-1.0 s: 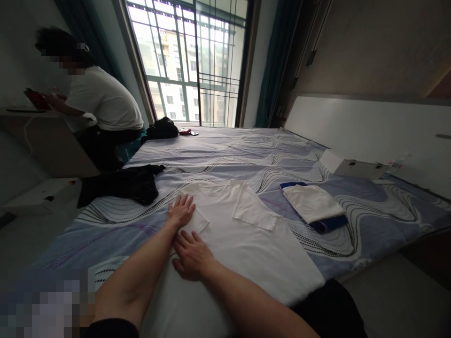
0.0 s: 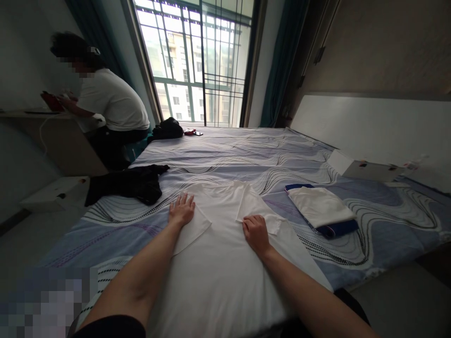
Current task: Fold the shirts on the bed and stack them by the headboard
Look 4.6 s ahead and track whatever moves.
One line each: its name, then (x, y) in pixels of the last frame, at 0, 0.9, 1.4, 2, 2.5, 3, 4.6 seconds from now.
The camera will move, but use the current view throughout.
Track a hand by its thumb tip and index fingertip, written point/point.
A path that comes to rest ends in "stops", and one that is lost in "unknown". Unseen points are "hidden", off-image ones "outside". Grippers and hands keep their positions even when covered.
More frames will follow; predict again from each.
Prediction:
white T-shirt: (225, 261) (223, 251) (222, 250) (227, 253) (226, 261) (230, 266) hidden
left hand: (193, 202)/(192, 195) (195, 201)/(193, 193) (190, 185)/(187, 187) (167, 217)/(170, 205) (156, 245)/(163, 237) (156, 263)/(145, 264) unknown
right hand: (243, 222)/(241, 223) (230, 196)/(233, 187) (241, 180)/(241, 181) (275, 209)/(271, 198) (280, 220)/(273, 214) (290, 228)/(291, 221) unknown

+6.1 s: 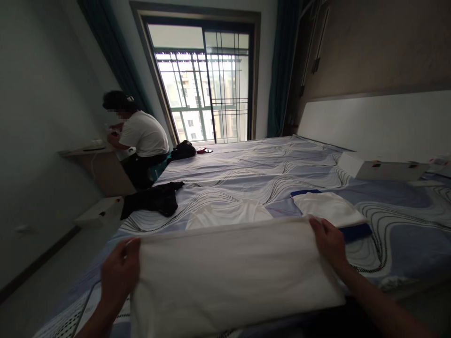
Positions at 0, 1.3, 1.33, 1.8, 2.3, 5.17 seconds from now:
white T-shirt: (229, 268) (230, 233) (230, 234) (233, 239) (233, 267) (233, 276)
left hand: (144, 236)/(146, 237) (176, 226)/(173, 236) (174, 230)/(172, 241) (168, 266)/(167, 274) (190, 287)/(191, 274) (145, 284)/(149, 282)
right hand: (312, 221)/(310, 227) (281, 210)/(283, 213) (282, 212)/(285, 216) (298, 243)/(306, 254) (289, 267)/(289, 250) (313, 245)/(311, 251)

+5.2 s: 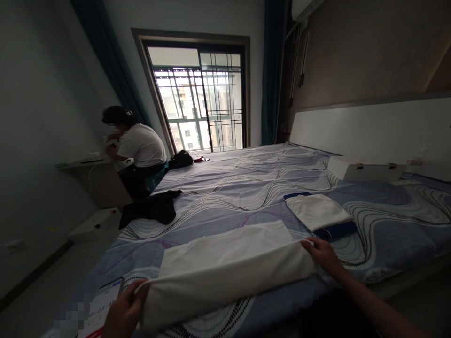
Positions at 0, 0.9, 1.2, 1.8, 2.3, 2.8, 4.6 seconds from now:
white T-shirt: (229, 270) (227, 253) (224, 251) (224, 251) (224, 251) (224, 251) (240, 243)
left hand: (147, 285)/(150, 285) (173, 240)/(169, 241) (221, 249)/(222, 236) (176, 255)/(172, 244) (173, 257)/(170, 246) (172, 258)/(169, 247) (148, 271)/(151, 253)

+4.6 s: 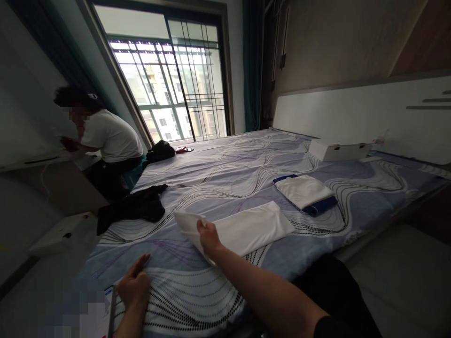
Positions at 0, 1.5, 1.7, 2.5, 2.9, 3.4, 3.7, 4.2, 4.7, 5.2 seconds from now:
white T-shirt: (240, 230) (233, 239) (227, 249) (226, 247) (228, 243) (228, 243) (228, 243) (224, 245) (269, 224) (305, 184)
left hand: (142, 274)/(142, 255) (208, 236)/(206, 245) (184, 257)/(184, 265) (185, 257)/(186, 258) (221, 240)/(220, 228) (210, 234)/(206, 226) (192, 241)/(184, 236) (199, 243)/(195, 243) (242, 222)/(236, 219) (283, 190)/(273, 186)

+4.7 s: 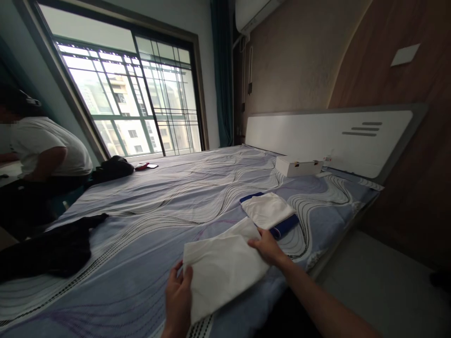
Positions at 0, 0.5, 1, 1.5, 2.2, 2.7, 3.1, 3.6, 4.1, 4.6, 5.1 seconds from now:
white T-shirt: (224, 266) (269, 205) (271, 211) stops
black T-shirt with red logo: (53, 250) (53, 250) (53, 250) (53, 250) (53, 250) (53, 250) (53, 250) (53, 250) (93, 264) (122, 272) (160, 279)
left hand: (191, 267)/(186, 261) (247, 214)/(238, 209) (260, 225)/(253, 214) (267, 226)/(256, 214) (258, 240)/(251, 229) (216, 264)/(209, 248) (126, 297)/(115, 285) (96, 266)/(94, 266) (161, 291)/(176, 281) (95, 311)/(70, 298) outside/(171, 337)
right hand: (249, 243)/(247, 234) (276, 187)/(279, 177) (249, 210)/(250, 200) (260, 200)/(264, 194) (273, 209)/(276, 202) (232, 264)/(233, 247) (172, 290)/(177, 264) (172, 284)/(177, 260) (176, 281)/(175, 255) (207, 276)/(195, 268) (249, 249)/(249, 235)

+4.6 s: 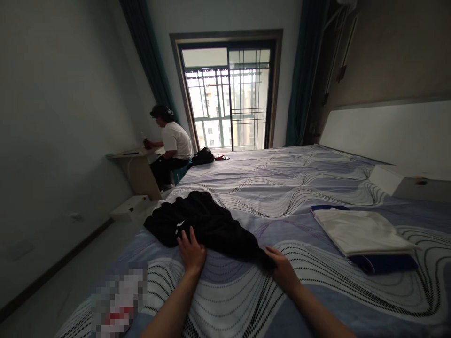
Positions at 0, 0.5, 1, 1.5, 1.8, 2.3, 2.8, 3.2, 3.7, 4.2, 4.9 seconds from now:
black T-shirt with red logo: (204, 227) (228, 245) (243, 268) (244, 283) (234, 293) (252, 287) (255, 283) (235, 290) (246, 288) (250, 272) (246, 252)
left hand: (201, 243)/(191, 229) (230, 302)/(243, 289) (226, 232)/(218, 226) outside (219, 274)/(215, 264) (197, 297)/(190, 308) (225, 261)/(227, 262) (176, 270)/(174, 272) (226, 235)/(221, 229) (215, 212)/(213, 214) (217, 198)/(215, 200)
right hand: (273, 261)/(262, 249) (320, 259)/(321, 244) (297, 266)/(303, 262) (265, 230)/(263, 226) (238, 281)/(243, 244) (334, 245)/(332, 246) (316, 250)/(315, 244) (316, 258)/(304, 236) (292, 227)/(293, 228) (282, 207)/(284, 210) (268, 195)/(271, 190)

